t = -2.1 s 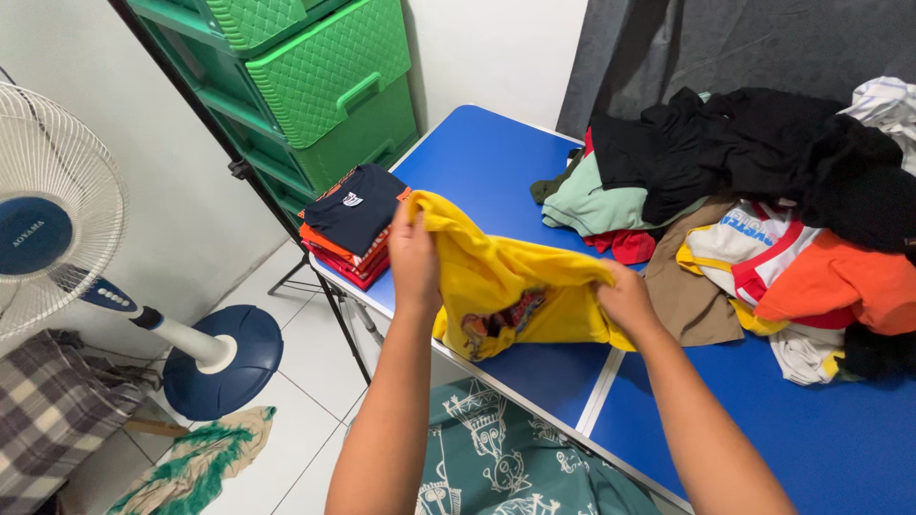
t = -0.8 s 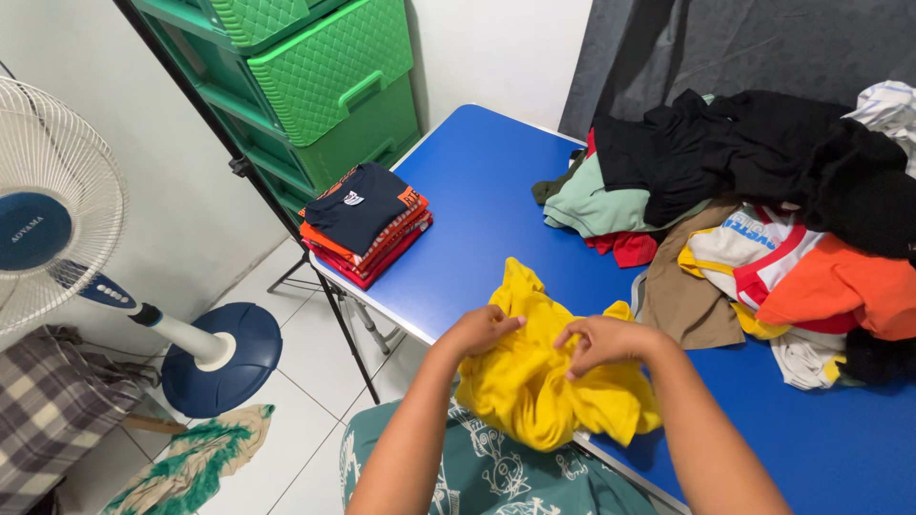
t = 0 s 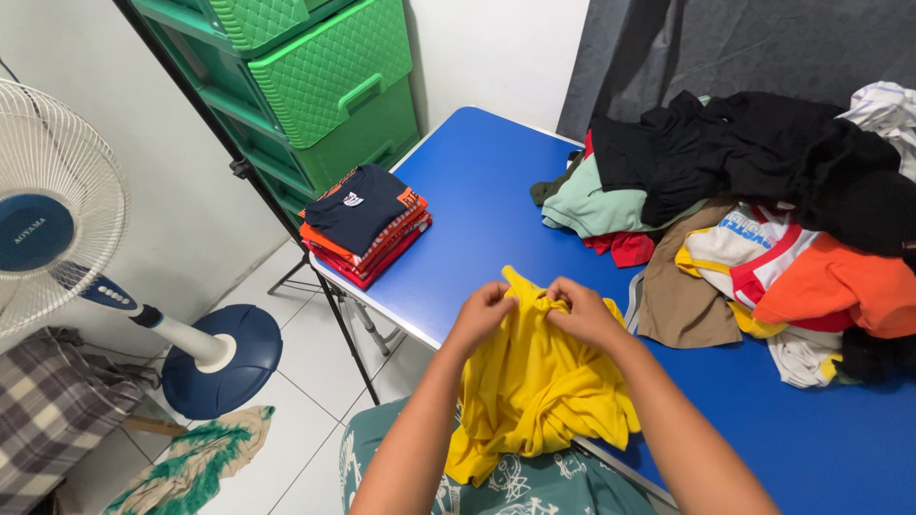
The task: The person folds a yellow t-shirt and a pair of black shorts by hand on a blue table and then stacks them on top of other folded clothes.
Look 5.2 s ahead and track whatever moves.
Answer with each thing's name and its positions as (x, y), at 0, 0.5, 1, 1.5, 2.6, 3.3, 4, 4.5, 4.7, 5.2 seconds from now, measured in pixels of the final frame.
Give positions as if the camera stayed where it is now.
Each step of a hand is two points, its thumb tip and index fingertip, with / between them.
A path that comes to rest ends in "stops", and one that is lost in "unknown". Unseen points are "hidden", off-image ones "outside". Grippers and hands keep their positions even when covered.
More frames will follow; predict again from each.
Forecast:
yellow t-shirt: (537, 375) (527, 354) (513, 331) (519, 330) (536, 326) (534, 302) (542, 314) (542, 369) stops
left hand: (517, 301)/(514, 298) (482, 243)/(488, 240) (447, 207)/(440, 214) (434, 210)/(442, 204) (442, 231)/(441, 192) (396, 166)/(407, 155) (407, 176)/(413, 170) (588, 291)/(566, 263) (562, 277)/(548, 263) (553, 284)/(543, 275)
right hand: (553, 313)/(555, 304) (547, 290)/(547, 279) (580, 271)/(575, 260) (580, 279)/(592, 259) (652, 236)/(646, 225) (691, 238)/(688, 221) (683, 225)/(689, 220) (586, 245)/(576, 252) (578, 263)/(564, 256) (574, 278)/(570, 264)

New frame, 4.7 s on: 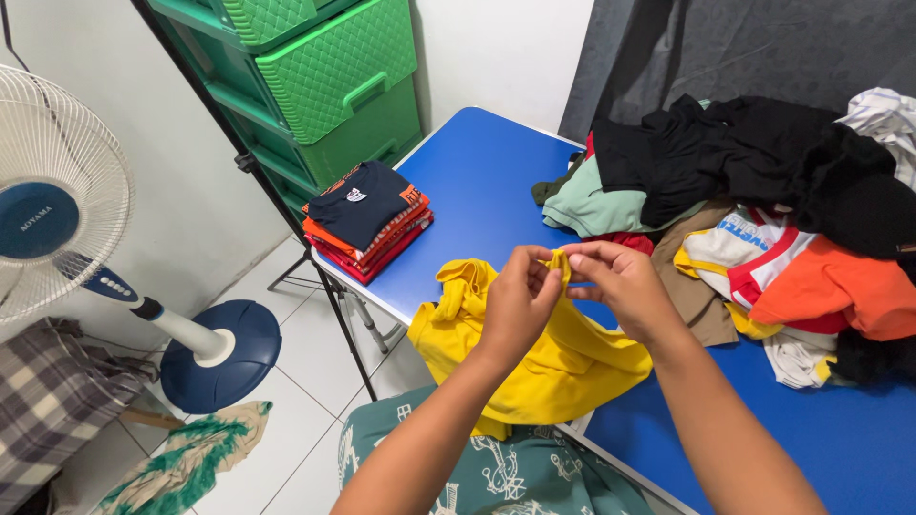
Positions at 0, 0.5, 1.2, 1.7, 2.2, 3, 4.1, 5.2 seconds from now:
yellow t-shirt: (544, 360) (543, 362) (528, 291) (568, 251) (554, 241) (589, 103) (560, 357) (533, 336)
left hand: (563, 272)/(549, 258) (555, 278)/(545, 269) (402, 172)/(392, 178) (350, 144)/(339, 143) (383, 165)/(385, 155) (406, 161)/(415, 110) (565, 365)/(557, 367) (444, 268)/(437, 270)
right hand: (579, 259)/(565, 252) (575, 273)/(571, 259) (694, 239)/(671, 214) (786, 145)/(761, 132) (752, 127)/(703, 160) (795, 62)/(733, 38) (588, 301)/(567, 301) (666, 286)/(644, 282)

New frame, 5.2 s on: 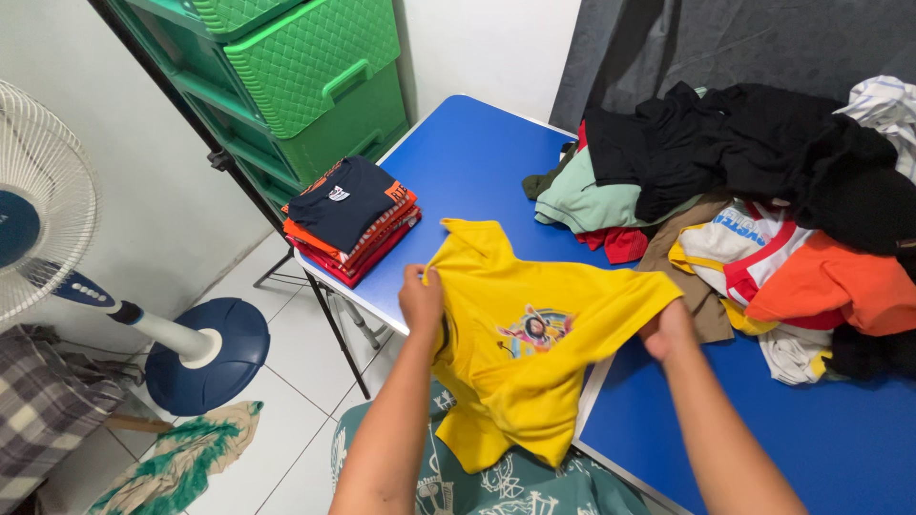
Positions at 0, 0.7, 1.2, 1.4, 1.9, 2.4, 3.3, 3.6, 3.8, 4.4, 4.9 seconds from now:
yellow t-shirt: (527, 336) (517, 337) (516, 337) (515, 336) (515, 335) (515, 336) (514, 335) (542, 298) (550, 293) (552, 289) (589, 279)
left hand: (433, 269)/(425, 271) (410, 280)/(415, 289) (421, 284)/(413, 295) (421, 284)/(413, 294) (421, 285)/(415, 295) (416, 288)/(415, 293) (379, 268)/(393, 271) (365, 226)/(379, 222) (358, 214)/(374, 212) (320, 214)/(338, 208) (320, 179)/(309, 157)
right hand: (661, 282)/(639, 277) (690, 300)/(661, 295) (644, 305)/(644, 298) (644, 304)/(644, 299) (645, 304)/(644, 299) (646, 305)/(646, 299) (680, 289)/(666, 283) (760, 235)/(748, 224) (783, 224)/(782, 226) (799, 240)/(809, 206) (910, 204)/(887, 211)

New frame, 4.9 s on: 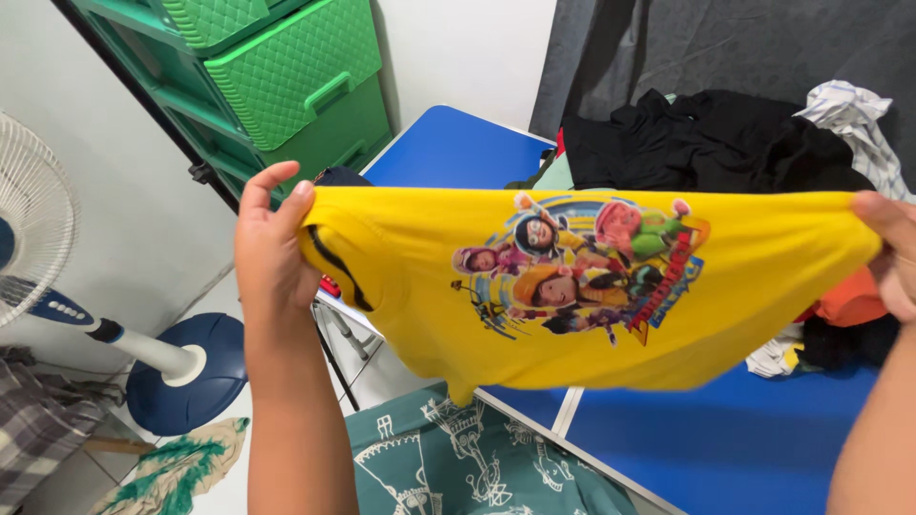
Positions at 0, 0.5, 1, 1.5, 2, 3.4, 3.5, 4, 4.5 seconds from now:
yellow t-shirt: (565, 280) (586, 94) (570, 235) (540, 293) (535, 294) (533, 310) (531, 309) stops
left hand: (301, 188)/(290, 168) (335, 8)/outside (406, 252)/(400, 234) (394, 311)/(393, 300) (413, 306)/(397, 309) (416, 309)/(410, 299) (435, 298)/(434, 286) (462, 282)/(467, 272) (461, 319)/(467, 306)
right hand: (860, 204)/(842, 211) (898, 52)/(877, 51) (719, 283)/(736, 262) (692, 363)/(702, 360) (672, 359)/(673, 345) (642, 353)/(649, 332) (620, 352)/(627, 326) (587, 348)/(596, 317) (588, 346)/(598, 316)

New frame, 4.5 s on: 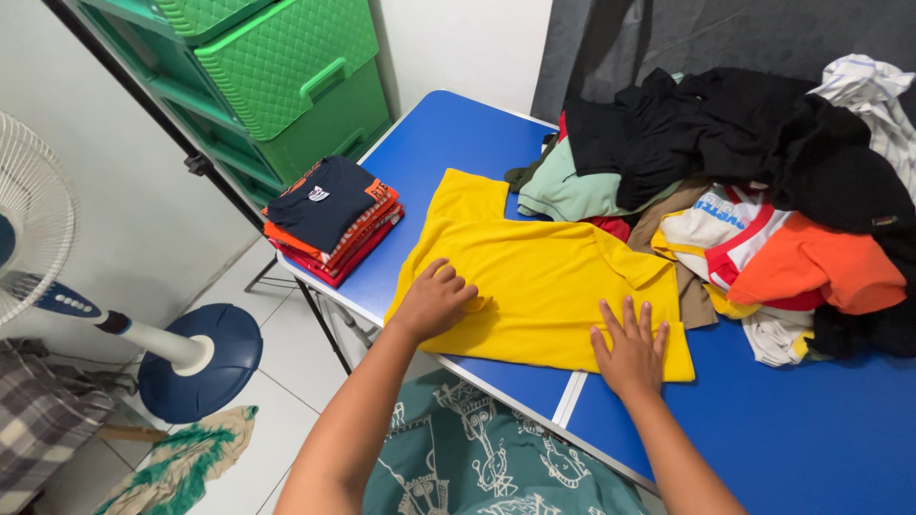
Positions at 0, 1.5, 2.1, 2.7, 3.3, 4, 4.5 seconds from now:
yellow t-shirt: (535, 289) (538, 290) (539, 290) (536, 291) (532, 292) (524, 305) (529, 302)
left hand: (462, 308)/(467, 294) (426, 291)/(415, 299) (421, 291)/(419, 304) (412, 295)/(406, 297) (408, 290)/(402, 286) (446, 239)/(444, 227) (451, 208)/(444, 188)
right hand: (592, 333)/(603, 302) (497, 326)/(493, 291) (506, 333)/(488, 312) (503, 330)/(497, 305) (532, 312)/(532, 282) (600, 286)/(598, 268) (606, 279)/(608, 268)

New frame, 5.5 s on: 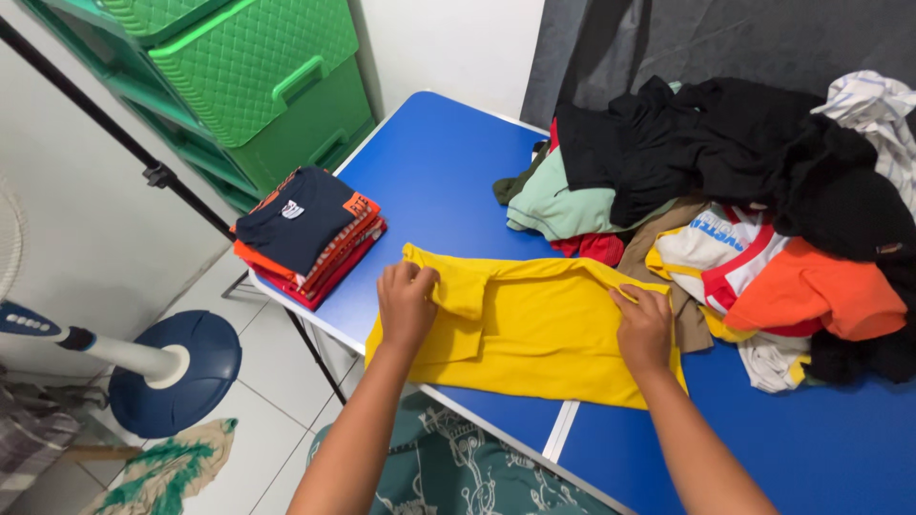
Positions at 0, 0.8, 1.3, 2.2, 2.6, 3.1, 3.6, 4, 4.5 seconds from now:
yellow t-shirt: (530, 326) (526, 338) (528, 340) (526, 344) (528, 342) (524, 344) (527, 347) (526, 347) (533, 344)
left hand: (425, 288)/(435, 278) (431, 353)/(422, 331) (421, 347)/(416, 319) (427, 366)/(419, 350) (438, 293)/(435, 291) (419, 288)/(403, 275) (406, 308)/(422, 294) (395, 350)/(407, 337) (407, 282)/(399, 275)
right hand: (627, 311)/(613, 293) (638, 353)/(622, 335) (648, 350)/(637, 337) (653, 354)/(639, 342) (647, 355)/(635, 344) (606, 356)/(602, 335) (449, 312)/(476, 270) (474, 347)/(465, 334) (477, 305)/(483, 299)

